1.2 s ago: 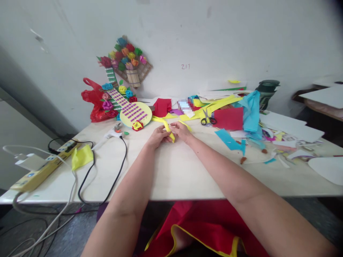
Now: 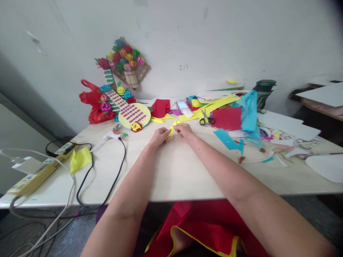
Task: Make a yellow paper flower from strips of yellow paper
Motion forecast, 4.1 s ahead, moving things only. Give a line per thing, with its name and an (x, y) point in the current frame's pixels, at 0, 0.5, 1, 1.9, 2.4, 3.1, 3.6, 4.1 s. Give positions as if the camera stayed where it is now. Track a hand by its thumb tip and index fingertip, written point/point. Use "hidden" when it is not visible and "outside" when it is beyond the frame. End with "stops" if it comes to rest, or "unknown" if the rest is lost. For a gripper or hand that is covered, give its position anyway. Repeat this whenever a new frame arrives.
folded yellow paper strip: (170, 132) (171, 132) (170, 136) (163, 134) (160, 134) (163, 132) stops
left hand: (172, 130)/(169, 134) (171, 131)/(167, 135) (170, 134)/(165, 137) (157, 136)/(154, 138) (153, 135)/(150, 131) (157, 134)/(160, 133) (158, 134)/(160, 133) unknown
right hand: (173, 126)/(177, 129) (173, 126)/(178, 129) (170, 133)/(173, 134) (169, 132)/(170, 133) (169, 133)/(167, 133) (162, 122)/(163, 121) (162, 122)/(162, 121) (163, 125)/(165, 125)

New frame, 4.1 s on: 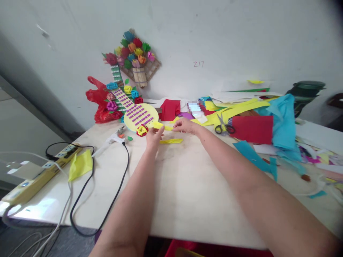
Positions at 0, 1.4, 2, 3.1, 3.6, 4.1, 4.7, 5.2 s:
folded yellow paper strip: (162, 126) (167, 131) (181, 141) stops
right hand: (172, 131)/(174, 130) (197, 124)/(195, 124) (184, 140)/(185, 142) (185, 139)/(183, 141) (188, 137)/(185, 139) (185, 139)/(183, 139) (183, 142)/(181, 139) (184, 142)/(184, 141)

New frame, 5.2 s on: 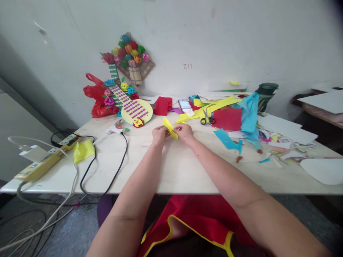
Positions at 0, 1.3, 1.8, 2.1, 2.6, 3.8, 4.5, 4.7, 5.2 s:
left hand: (168, 129)/(169, 126) (162, 125)/(162, 125) (162, 124)/(164, 120) (165, 125)/(166, 122) (165, 125)/(166, 123) (161, 121)/(161, 121) (162, 120)/(161, 123) (165, 122)/(164, 124) (166, 123)/(165, 126)
right hand: (174, 131)/(174, 130) (165, 128)/(166, 132) (167, 127)/(168, 130) (168, 129)/(167, 130) (168, 124)/(165, 129) (165, 129)/(167, 134) stops

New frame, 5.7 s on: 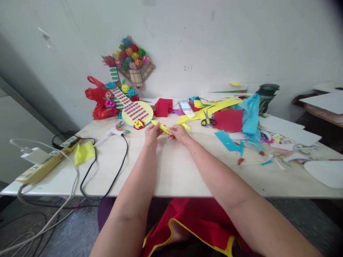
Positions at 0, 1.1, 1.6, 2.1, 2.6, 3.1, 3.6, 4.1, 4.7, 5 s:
folded yellow paper strip: (163, 128) (175, 129) (176, 129) (176, 129) (176, 129) (176, 129) (176, 129) (176, 129) hidden hidden
narrow yellow paper strip: (186, 126) (186, 126) (186, 126) (186, 126) (186, 126) (186, 126) (184, 124) (184, 123) (168, 123) (165, 124)
pointed yellow paper strip: (182, 120) (182, 120) (182, 120) (181, 118) (159, 121) (160, 125) (165, 126) (167, 125) (164, 122) (163, 122)
left hand: (161, 122)/(160, 125) (166, 125)/(165, 127) (168, 126)/(168, 127) (170, 127)/(170, 128) (163, 122)/(164, 125) (160, 123)/(160, 125) (165, 124)/(165, 125) (168, 125)/(167, 126) (164, 122)/(164, 123) (164, 123)/(164, 124)
right hand: (167, 130)/(168, 132) (181, 130)/(181, 129) (187, 126)/(184, 125) (185, 124)/(182, 122) (166, 130)/(162, 127) (169, 131)/(164, 129) (189, 125)/(190, 124) (190, 126)/(188, 126) (175, 126)/(173, 127) (171, 130)/(168, 129)

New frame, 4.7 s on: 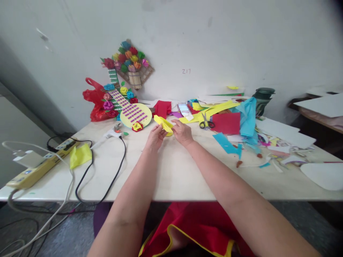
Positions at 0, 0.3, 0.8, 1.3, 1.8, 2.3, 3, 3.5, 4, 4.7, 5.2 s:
pointed yellow paper strip: (162, 124) (161, 124) (163, 125) (165, 126) (167, 127) stops
left hand: (163, 124)/(163, 125) (163, 125)/(163, 127) (163, 126)/(162, 128) (165, 127)/(164, 129) (168, 127)/(169, 129) (167, 128)/(165, 131) (168, 129)/(165, 127) (168, 128)/(165, 128) (168, 126)/(166, 128) stops

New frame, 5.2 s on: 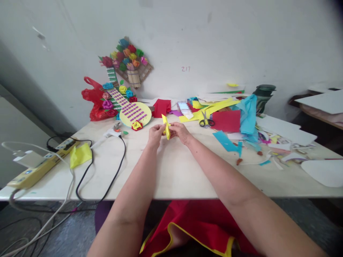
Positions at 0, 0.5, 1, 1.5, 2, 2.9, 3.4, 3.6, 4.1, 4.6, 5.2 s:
folded yellow paper strip: hidden hidden hidden hidden hidden (174, 130) (174, 130) (173, 128) (174, 128) (175, 128) (173, 121)
narrow yellow paper strip: (167, 128) (167, 127) (169, 121) (163, 123) (167, 125) (159, 124) (159, 125) (159, 125) (159, 124) (158, 125) (157, 122)
pointed yellow paper strip: (167, 126) (167, 125) (168, 121) (163, 123) (166, 123) (157, 122) (158, 123) (158, 124) (158, 123) (156, 124) (156, 121)
left hand: (167, 124)/(166, 129) (167, 123)/(166, 128) (172, 124)/(173, 126) (168, 125)/(166, 129) (169, 124)/(169, 127) (161, 121)/(160, 125) (161, 123)/(160, 126) (162, 123)/(161, 127) (162, 124)/(161, 127) (159, 123)/(158, 126) (158, 122)/(157, 124)
right hand: (168, 126)/(167, 127) (165, 129)/(169, 131) (171, 128)/(172, 131) (170, 130)/(168, 132) (172, 124)/(173, 131) (178, 120)/(175, 124) (177, 128)/(180, 130) (176, 131)/(179, 131) (177, 131)/(178, 130) (179, 133)/(178, 131) (177, 126)/(176, 127)

